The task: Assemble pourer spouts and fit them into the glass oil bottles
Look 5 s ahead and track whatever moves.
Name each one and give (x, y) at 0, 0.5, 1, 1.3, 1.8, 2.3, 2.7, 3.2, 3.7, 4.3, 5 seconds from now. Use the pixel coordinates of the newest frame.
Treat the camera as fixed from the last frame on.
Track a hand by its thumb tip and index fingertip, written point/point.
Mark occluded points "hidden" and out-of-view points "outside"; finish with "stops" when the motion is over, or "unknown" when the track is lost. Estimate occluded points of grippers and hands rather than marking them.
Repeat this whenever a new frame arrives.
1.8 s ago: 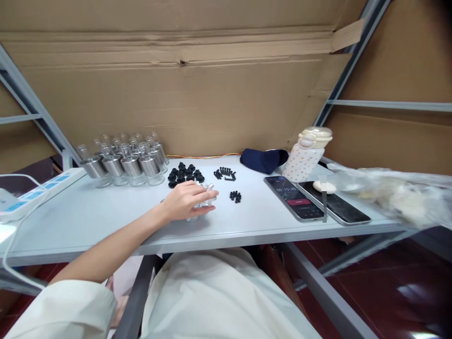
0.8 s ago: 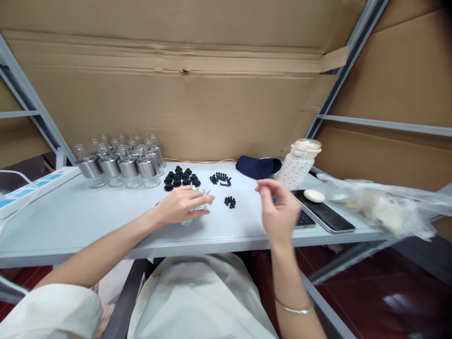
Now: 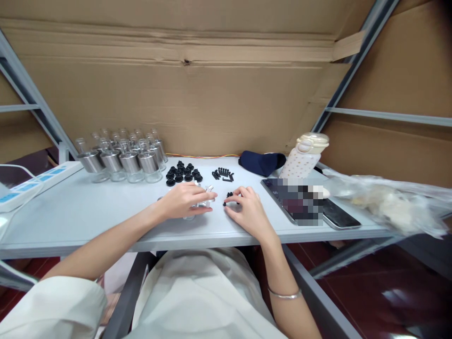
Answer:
silver pourer spout: (209, 193) (212, 194) (214, 196) (214, 196) (215, 197) (214, 198) (214, 198) (228, 191) (230, 190) (225, 192) (216, 193)
small black spout tip: (225, 202) (224, 191) (223, 191) (221, 191) (221, 188) (219, 191) (220, 190) (236, 182) (236, 187) (235, 194) hidden
left hand: (212, 208)/(215, 198) (211, 209)/(216, 201) (212, 212)/(218, 203) (213, 213)/(218, 203) (210, 208)/(210, 202) (212, 212)/(212, 206) (211, 212)/(215, 204) (194, 170)/(198, 171) (200, 176)/(199, 176) (199, 194)/(200, 189) (202, 198)/(205, 191)
right hand: (228, 205)/(224, 205) (226, 194)/(221, 190) (223, 194)/(221, 190) (223, 195)/(220, 191) (206, 206)/(221, 188) (212, 204)/(217, 193) (214, 204)/(218, 191) (228, 196)/(222, 186) (230, 192)/(231, 187) (224, 194)/(225, 190) (220, 196)/(219, 193)

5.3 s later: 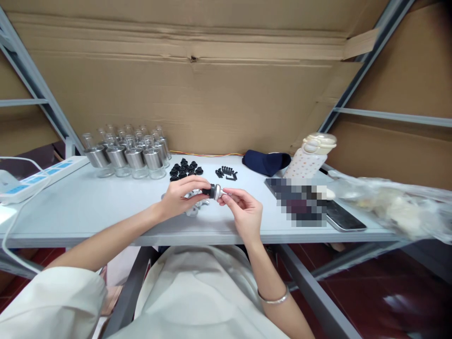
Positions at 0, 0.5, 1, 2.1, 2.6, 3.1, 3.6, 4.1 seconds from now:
silver pourer spout: (219, 191) (219, 191) (220, 190) (215, 194) (215, 196) (216, 192) (225, 186) (240, 189)
black round stopper: (210, 191) (212, 191) (218, 192) (214, 197) (214, 200) (217, 196) (226, 193) (242, 193)
left hand: (208, 196)/(211, 191) (211, 197)/(213, 192) (211, 191)/(218, 178) (211, 203)/(214, 194) (208, 204)/(211, 200) (214, 202)/(212, 191) (152, 142)/(143, 124) (149, 145)/(151, 134)
right hand: (222, 196)/(223, 192) (225, 192)/(222, 188) (220, 195)/(219, 186) (218, 203)/(213, 191) (218, 207)/(214, 195) (215, 203)/(217, 191) (229, 193)/(231, 190) (250, 191)/(241, 189)

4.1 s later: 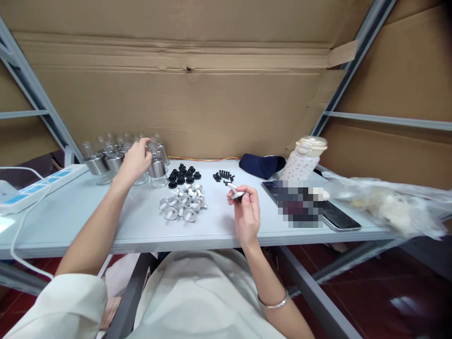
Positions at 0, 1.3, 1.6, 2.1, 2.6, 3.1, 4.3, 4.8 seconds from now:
silver pourer spout: (237, 192) (199, 165) (198, 171) (202, 176) (203, 178) (203, 177) (205, 166) (219, 151)
small black spout tip: hidden hidden hidden hidden hidden hidden (203, 160) (217, 143)
black round stopper: (238, 197) (198, 173) (198, 178) (200, 184) (201, 186) (200, 184) (206, 174) (211, 173)
black spout flip lid: (228, 184) (228, 184) (228, 184) (230, 181) (204, 169) (203, 171) (202, 161) (216, 142)
left hand: (148, 152)/(150, 141) (198, 160)/(192, 164) (198, 165)/(195, 167) (206, 173)/(202, 171) (205, 178)/(202, 167) (206, 175)/(201, 170) (190, 159)/(192, 154) (153, 148)/(152, 141)
right hand: (246, 194)/(238, 193) (211, 168)/(208, 167) (232, 180)/(228, 182) (229, 178)/(227, 181) (211, 170)/(208, 169) (207, 173)/(211, 176) (203, 173)/(205, 159) (215, 156)/(212, 154)

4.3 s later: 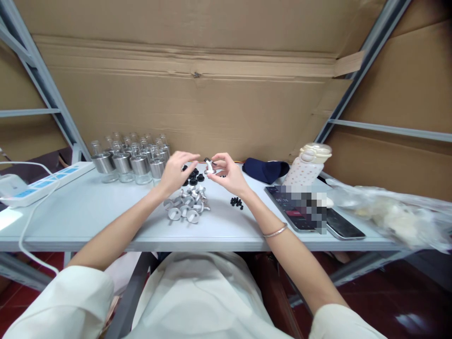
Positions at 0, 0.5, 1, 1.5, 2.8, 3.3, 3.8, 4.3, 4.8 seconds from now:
silver pourer spout: (210, 169) (225, 153) (238, 146) (242, 156) (232, 174) (232, 179) (235, 179) (181, 119) (152, 136)
small black spout tip: (208, 162) (223, 146) (237, 137) (239, 143) (230, 161) (228, 166) (232, 167) (166, 100) (148, 128)
black round stopper: (210, 176) (216, 176) (223, 175) (234, 174) (228, 187) (216, 173) (201, 156) (184, 137) hidden
black spout flip lid: (211, 163) (225, 146) (241, 139) (243, 143) (234, 162) (233, 167) (237, 167) (177, 100) (152, 128)
glass oil bottle with steel sleeve: (157, 169) (160, 167) (221, 191) (225, 210) (226, 210) (225, 211) (229, 212) (195, 166) (157, 160)
left hand: (195, 161)/(197, 156) (160, 149)/(159, 142) (226, 164)/(215, 156) (235, 194)/(222, 175) (233, 216)/(226, 170) (235, 213)/(227, 176) (238, 215)/(232, 177) (208, 168)/(177, 117) (166, 156)/(154, 135)
right hand: (207, 175)/(210, 161) (220, 159)/(217, 156) (235, 148)/(227, 147) (244, 168)/(227, 164) (219, 195)/(220, 178) (220, 194)/(219, 185) (225, 193)/(223, 186) (256, 197)/(263, 176) (232, 202)/(236, 189)

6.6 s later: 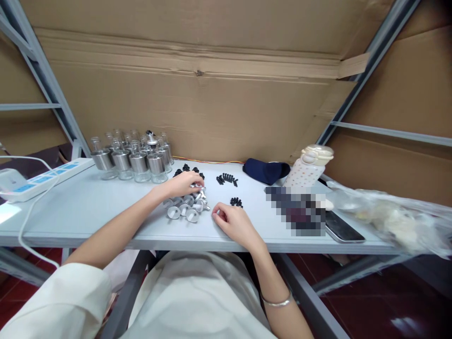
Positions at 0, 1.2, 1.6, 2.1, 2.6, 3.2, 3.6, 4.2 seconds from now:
silver pourer spout: (201, 190) (219, 203) (217, 208) (212, 204) (212, 205) (213, 205) (215, 206) (216, 210)
small black spout tip: hidden hidden hidden hidden (241, 206) (232, 202) (224, 201) (223, 201)
left hand: (201, 188)/(202, 189) (218, 199)/(218, 198) (224, 207)/(212, 210) (217, 201)/(207, 203) (217, 200)/(207, 203) (217, 202)/(209, 205) (217, 203)/(211, 208) (218, 207)/(215, 211)
right hand: (216, 215)/(212, 219) (228, 201)/(221, 199) (224, 203)/(215, 201) (254, 202)/(247, 200) (244, 209)/(243, 210) (234, 205)/(235, 206) (226, 203)/(221, 199) (224, 203)/(226, 201)

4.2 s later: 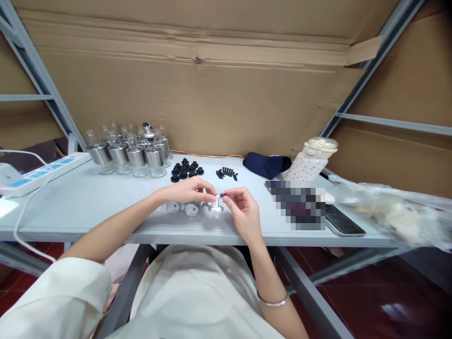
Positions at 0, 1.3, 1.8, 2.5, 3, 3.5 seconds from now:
silver pourer spout: (215, 204) (217, 205) (218, 204) (226, 196) (223, 200) (227, 195)
small black spout tip: (222, 195) (223, 195) (223, 193) (232, 190) (229, 193) (240, 194)
black round stopper: hidden hidden hidden hidden (191, 174) (211, 178)
left hand: (217, 201)/(214, 206) (218, 199)/(215, 205) (219, 198)/(216, 205) (189, 172)/(195, 171) (189, 174)/(191, 173) (209, 180)/(203, 176)
right hand: (224, 197)/(225, 195) (210, 212)/(226, 201) (211, 211)/(225, 196) (224, 199)/(227, 187) (228, 197)/(225, 192) (235, 194)/(237, 187)

